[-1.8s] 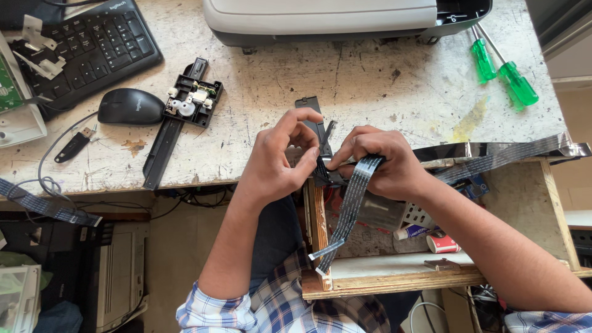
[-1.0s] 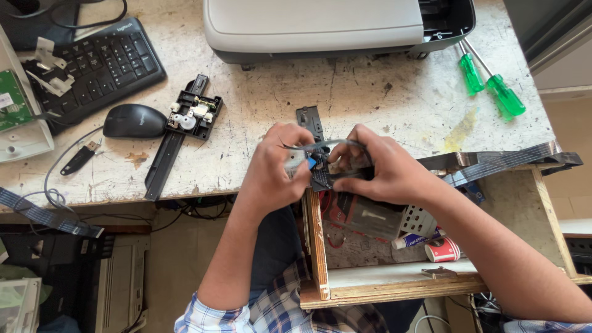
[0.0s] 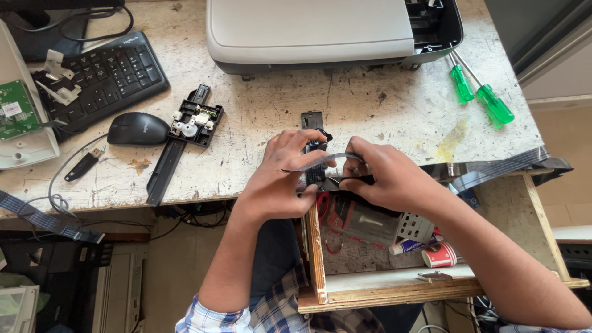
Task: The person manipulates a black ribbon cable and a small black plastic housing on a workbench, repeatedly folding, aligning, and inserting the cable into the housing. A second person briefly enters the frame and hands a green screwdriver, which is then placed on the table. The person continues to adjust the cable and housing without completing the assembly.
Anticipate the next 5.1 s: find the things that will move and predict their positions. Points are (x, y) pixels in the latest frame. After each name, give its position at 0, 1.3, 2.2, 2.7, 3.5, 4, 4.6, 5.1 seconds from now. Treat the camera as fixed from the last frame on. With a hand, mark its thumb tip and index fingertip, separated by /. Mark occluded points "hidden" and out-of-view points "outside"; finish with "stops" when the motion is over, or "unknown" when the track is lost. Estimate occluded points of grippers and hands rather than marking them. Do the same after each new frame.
black flat ribbon cable: (340, 155) (341, 192) (333, 188) (343, 168) (348, 182) (364, 161) (372, 159) (381, 143)
creased black ribbon cable with blue tab: (439, 171) (438, 169) (425, 177) (421, 175) (429, 181) (432, 182) (432, 181) (375, 183)
long black plastic scanner housing: (316, 155) (317, 154) (317, 150) (320, 152) (323, 151) (329, 153) (332, 155) (334, 159)
left hand: (313, 191)/(329, 161) (320, 189)/(328, 159) (323, 186)/(322, 127) (317, 186)/(321, 122) (324, 180)/(307, 116) (325, 175)/(319, 154) (327, 175)/(322, 158) (325, 181)/(324, 166)
right hand: (343, 187)/(353, 164) (350, 186)/(333, 174) (348, 186)/(329, 168) (344, 167)/(339, 161) (344, 170)/(356, 167) (350, 147)/(368, 154) (356, 138)/(381, 149) (368, 128)/(386, 135)

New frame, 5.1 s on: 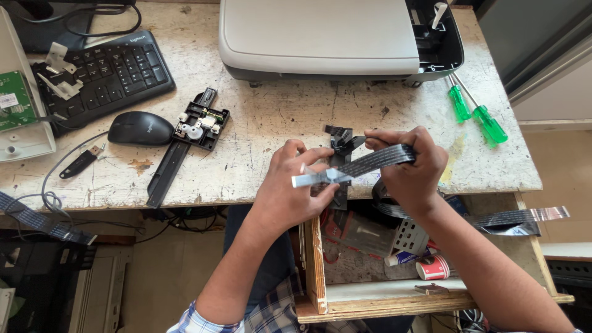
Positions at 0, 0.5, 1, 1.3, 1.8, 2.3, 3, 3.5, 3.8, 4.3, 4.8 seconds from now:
black flat ribbon cable: (388, 155) (394, 146) (393, 170) (369, 200) (335, 231) (339, 232) (348, 215) (353, 188) (352, 161) (341, 145) (340, 173)
creased black ribbon cable with blue tab: (381, 194) (383, 190) (386, 197) (337, 151) (319, 162) (311, 175) (313, 173) (317, 168) (321, 191) (322, 192) (319, 198)
left hand: (330, 190)/(330, 174) (338, 190)/(331, 171) (329, 184)/(330, 173) (335, 176)/(335, 167) (320, 156)/(325, 153) (302, 135)/(312, 142) (279, 130)/(291, 125) (277, 130)/(289, 124) (283, 133)/(294, 125) (292, 138)/(302, 133) (301, 142)/(308, 138)
right hand: (376, 139)/(395, 148) (392, 136)/(406, 140) (371, 146)/(399, 155) (354, 169)/(384, 184) (337, 204)/(354, 208) (338, 208)/(353, 209) (343, 205)/(347, 201) (353, 189)/(351, 178) (399, 164)/(363, 167) (357, 160)/(362, 159) (340, 181)/(334, 157)

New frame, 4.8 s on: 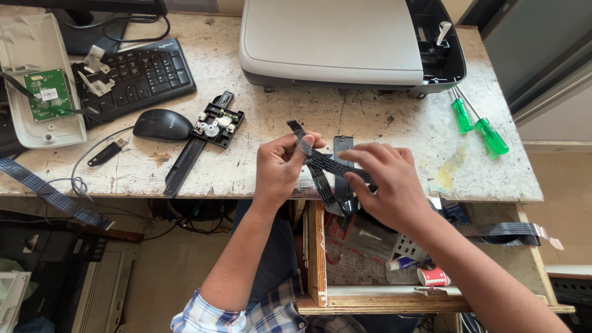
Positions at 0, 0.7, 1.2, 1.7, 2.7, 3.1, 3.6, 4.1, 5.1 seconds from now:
black flat ribbon cable: (347, 170) (351, 191) (351, 203) (354, 207) (341, 214) (341, 213) (342, 210) (351, 216) (357, 214)
creased black ribbon cable with blue tab: (327, 194) (327, 184) (327, 187) (328, 188) (344, 197) (347, 199) (341, 200) (348, 192) (348, 186)
left hand: (312, 140)/(318, 138) (323, 145)/(328, 149) (316, 143)/(324, 147) (323, 148)/(327, 147) (349, 174)/(345, 180) (352, 183)/(347, 185) (351, 179)/(348, 182) (354, 212)/(350, 184) (345, 191)/(349, 183)
right hand: (347, 177)/(342, 155) (350, 180)/(335, 147) (354, 185)/(326, 174) (358, 193)/(329, 176) (344, 163)/(345, 147) (349, 156)/(350, 157) (349, 157)/(350, 158) (352, 155)/(352, 155) (354, 154)/(354, 155)

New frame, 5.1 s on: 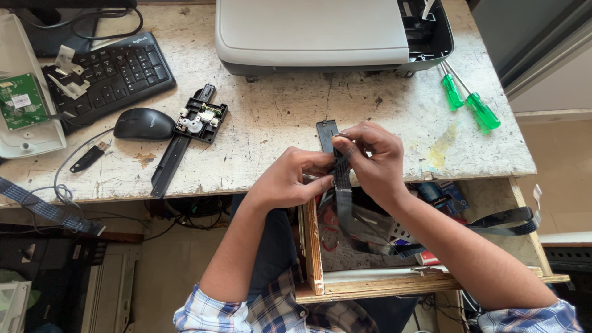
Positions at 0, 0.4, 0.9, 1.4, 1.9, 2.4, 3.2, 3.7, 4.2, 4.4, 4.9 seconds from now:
black flat ribbon cable: (344, 203) (340, 202) (336, 203) (331, 200) (326, 195) (325, 194) (324, 193) (322, 182) (318, 183) (315, 177) (318, 183)
creased black ribbon cable with blue tab: (333, 176) (330, 182) (331, 183) (326, 194) (323, 190) (324, 186) (324, 185) (311, 181) (305, 186) (306, 185) (311, 176)
left hand: (330, 181)/(334, 172) (327, 178)/(332, 172) (339, 184)/(324, 182) (334, 171)/(326, 178) (337, 166)/(344, 170) (335, 165)/(343, 170) (333, 166)/(340, 173) (303, 139)/(318, 139) (287, 131)/(304, 130) (286, 129)/(303, 127) (282, 128)/(299, 128)
right hand: (337, 142)/(337, 143) (335, 142)/(339, 139) (331, 141)/(337, 140) (330, 144)/(333, 140) (334, 144)/(334, 142) (336, 140)/(337, 139) (337, 138)/(335, 143) (334, 155)/(343, 149) (319, 169)/(316, 165) (321, 171)/(317, 169) (321, 179)/(319, 175)

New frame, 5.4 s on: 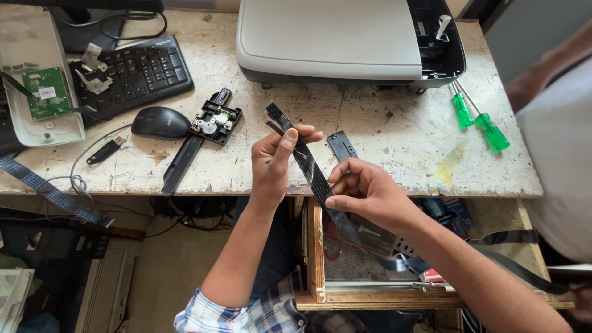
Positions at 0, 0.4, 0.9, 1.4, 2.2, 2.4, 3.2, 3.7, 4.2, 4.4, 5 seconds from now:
black flat ribbon cable: (327, 196) (336, 190) (337, 190) (335, 188) (332, 188) (334, 187) (334, 182) (334, 183) stops
creased black ribbon cable with blue tab: (321, 189) (329, 185) (331, 188) (330, 187) (327, 182) (328, 182) (328, 177) (327, 177) stops
left hand: (293, 133)/(310, 132) (293, 131)/(310, 129) (291, 130)/(308, 129) (290, 129)/(307, 129) (288, 128)/(305, 129) (289, 129)/(305, 129) (287, 130)/(303, 126) (284, 131)/(302, 127) (279, 128)/(297, 126) stops
right hand: (331, 201)/(332, 185) (349, 205)/(360, 193) (348, 200)/(357, 191) (350, 204)/(348, 195) (339, 197)/(338, 190) (341, 196)/(338, 175) (344, 195)/(343, 186) (343, 190)/(346, 182) (344, 194)/(345, 186) stops

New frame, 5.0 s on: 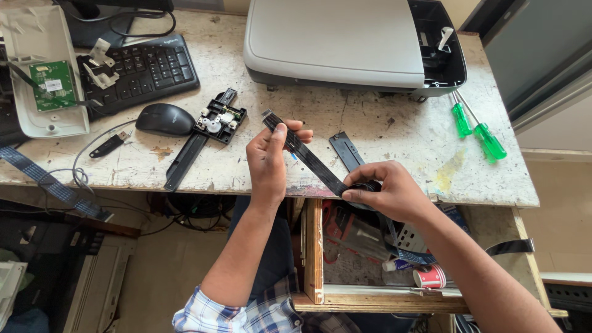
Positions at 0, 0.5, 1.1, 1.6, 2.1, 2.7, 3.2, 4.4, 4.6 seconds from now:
black flat ribbon cable: (337, 188) (337, 187) (341, 181) (353, 168) (352, 168) (350, 176) stops
creased black ribbon cable with blue tab: (330, 182) (330, 182) (328, 153) (351, 146) (352, 149) (377, 196) (371, 207) (380, 211) (383, 211)
left hand: (281, 127)/(299, 128) (281, 125)/(299, 126) (291, 128)/(291, 112) (339, 176)/(330, 186) (349, 177)/(337, 178) (343, 173)/(332, 179) stops
right hand: (346, 198)/(346, 188) (345, 197)/(346, 188) (350, 191)/(351, 184) (358, 178)/(359, 168) (355, 178)/(359, 169) (355, 186)/(357, 165) (349, 185)/(356, 167) (350, 184)/(358, 154) (356, 183)/(359, 160)

